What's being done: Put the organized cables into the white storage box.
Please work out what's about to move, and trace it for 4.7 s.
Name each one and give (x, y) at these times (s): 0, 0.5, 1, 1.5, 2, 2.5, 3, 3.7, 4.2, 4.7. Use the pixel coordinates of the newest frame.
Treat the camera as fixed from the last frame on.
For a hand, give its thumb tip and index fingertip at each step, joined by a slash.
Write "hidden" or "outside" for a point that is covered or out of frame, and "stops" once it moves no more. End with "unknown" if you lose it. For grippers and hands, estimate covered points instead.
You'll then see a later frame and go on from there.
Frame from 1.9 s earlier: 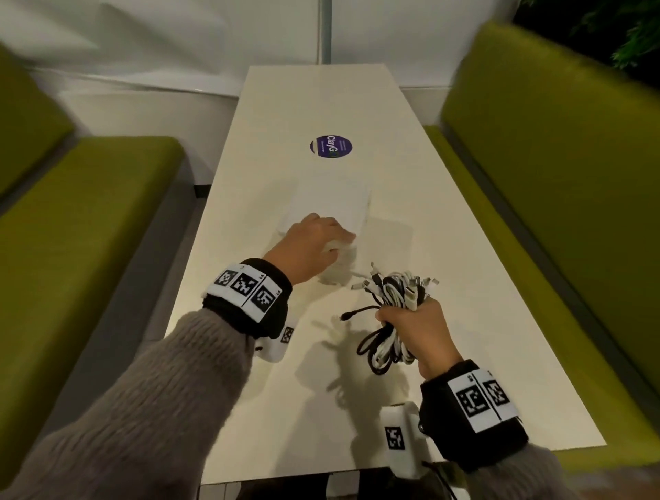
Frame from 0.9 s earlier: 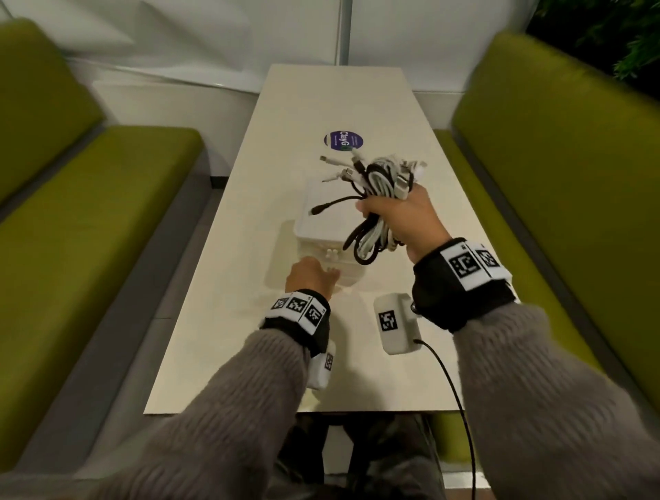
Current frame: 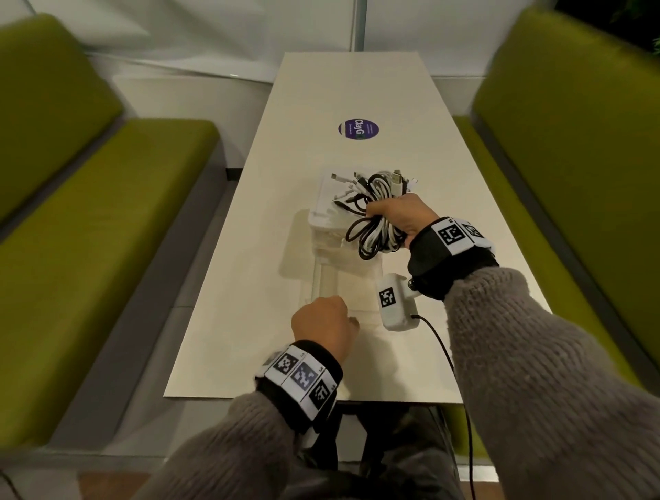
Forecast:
bundle of black and white cables: (377, 209) (378, 211) (379, 214) (352, 281) (345, 285) (348, 282) (346, 280) (340, 286) stops
left hand: (350, 310)/(334, 315) (357, 309)/(343, 306) (351, 280)/(343, 292) (381, 258)/(377, 257) (369, 250)/(360, 265) (360, 250)/(335, 266) (349, 253)/(340, 267) (343, 261)/(321, 256) (333, 271)/(317, 246) (333, 268)/(330, 265)
right hand: (365, 216)/(370, 215) (364, 217)/(369, 217) (369, 219)/(376, 214) (346, 278)/(347, 275) (327, 277)/(337, 277) (361, 256)/(341, 260) (363, 254)/(357, 274) (360, 270)/(373, 249) (363, 288)/(375, 260) (353, 276)/(344, 243)

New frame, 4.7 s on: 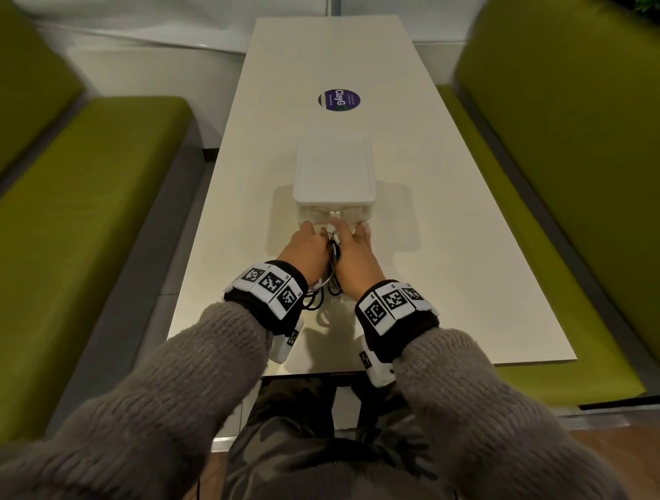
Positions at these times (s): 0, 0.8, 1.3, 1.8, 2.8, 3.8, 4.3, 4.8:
bundle of black and white cables: (330, 266) (331, 273) (346, 268) (350, 261) (350, 253) (347, 255) (334, 262) (327, 259)
left hand: (321, 244)/(318, 241) (361, 307)/(344, 233) (369, 296)/(352, 236) (367, 274)/(353, 237) (357, 273)/(350, 221) (346, 254)/(328, 216) (339, 251)/(338, 223) (321, 244)/(297, 198)
right hand: (341, 251)/(331, 218) (330, 258)/(339, 228) (346, 240)/(346, 235) (374, 281)/(364, 270) (354, 280)/(367, 284) (351, 247)/(356, 225) (329, 249)/(339, 227) (330, 260)/(335, 233)

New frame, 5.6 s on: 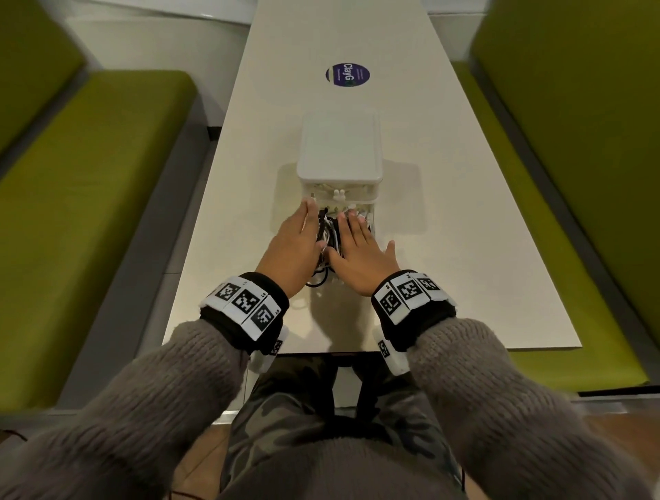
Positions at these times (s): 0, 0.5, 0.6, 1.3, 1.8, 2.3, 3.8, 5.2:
bundle of black and white cables: (329, 243) (326, 245) (322, 244) (326, 233) (325, 236) (337, 229) (353, 234) (354, 229)
left hand: (320, 237)/(312, 198) (315, 235)/(324, 218) (310, 229)/(311, 209) (318, 258)/(318, 246) (312, 248)/(314, 230) (337, 253)/(331, 222) (362, 241)/(352, 206) (358, 229)/(352, 202)
right hand: (326, 245)/(341, 215) (306, 269)/(341, 215) (308, 268)/(341, 215) (328, 245)/(341, 217) (329, 257)/(338, 219) (340, 246)/(340, 214) (380, 172)/(370, 127) (366, 215)/(357, 171)

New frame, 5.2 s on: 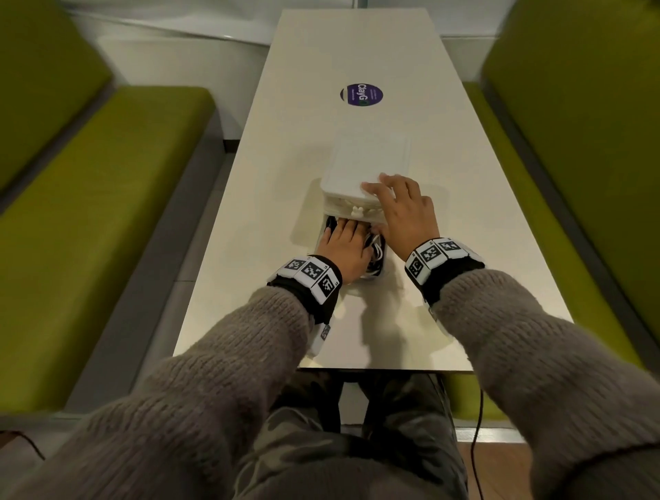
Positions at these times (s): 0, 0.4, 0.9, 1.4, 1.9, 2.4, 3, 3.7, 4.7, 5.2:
bundle of black and white cables: (364, 245) (362, 243) (364, 249) (360, 245) (363, 242) (358, 241) (358, 237) stops
clear plastic drawer: (355, 249) (353, 246) (359, 253) (358, 250) (357, 248) (355, 246) (358, 244) (361, 237) stops
left hand: (369, 245)/(363, 219) (366, 251)/(356, 227) (344, 280)/(355, 244) (333, 272)/(371, 246) (341, 267)/(367, 246) (344, 250)/(350, 247) (335, 255)/(338, 178) (339, 236)/(334, 192) (335, 239)/(333, 192) (330, 239)/(332, 190)
right hand: (377, 231)/(369, 189) (384, 234)/(371, 192) (390, 224)/(364, 192) (384, 228)/(366, 189) (375, 222)/(359, 169) (380, 241)/(362, 183) (377, 259)/(357, 180) (377, 237)/(365, 183) (384, 239)/(363, 185) (377, 236)/(364, 182)

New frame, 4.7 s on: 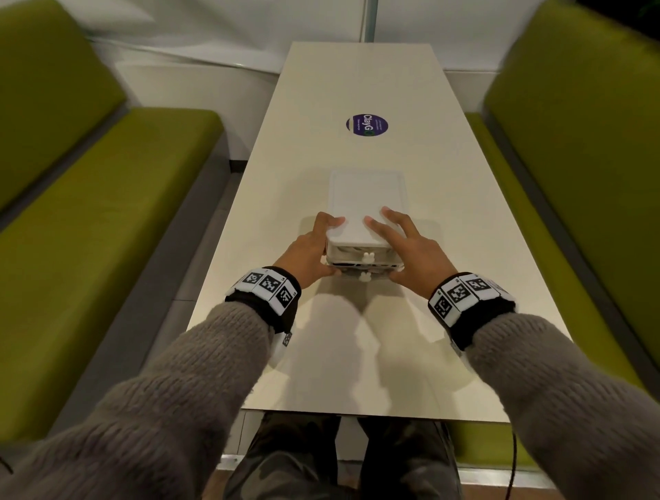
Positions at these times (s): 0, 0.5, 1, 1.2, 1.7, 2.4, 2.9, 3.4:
left hand: (339, 272)/(338, 225) (333, 272)/(337, 223) (338, 265)/(338, 220) (350, 261)/(338, 221) (351, 267)/(343, 222) (348, 280)/(344, 212) (352, 277)/(344, 214) (340, 269)/(342, 204)
right hand: (388, 274)/(369, 219) (381, 271)/(370, 217) (356, 273)/(374, 286) (362, 272)/(371, 280) (374, 279)/(380, 284) (353, 294)/(365, 276) (406, 267)/(410, 217) (395, 267)/(401, 223)

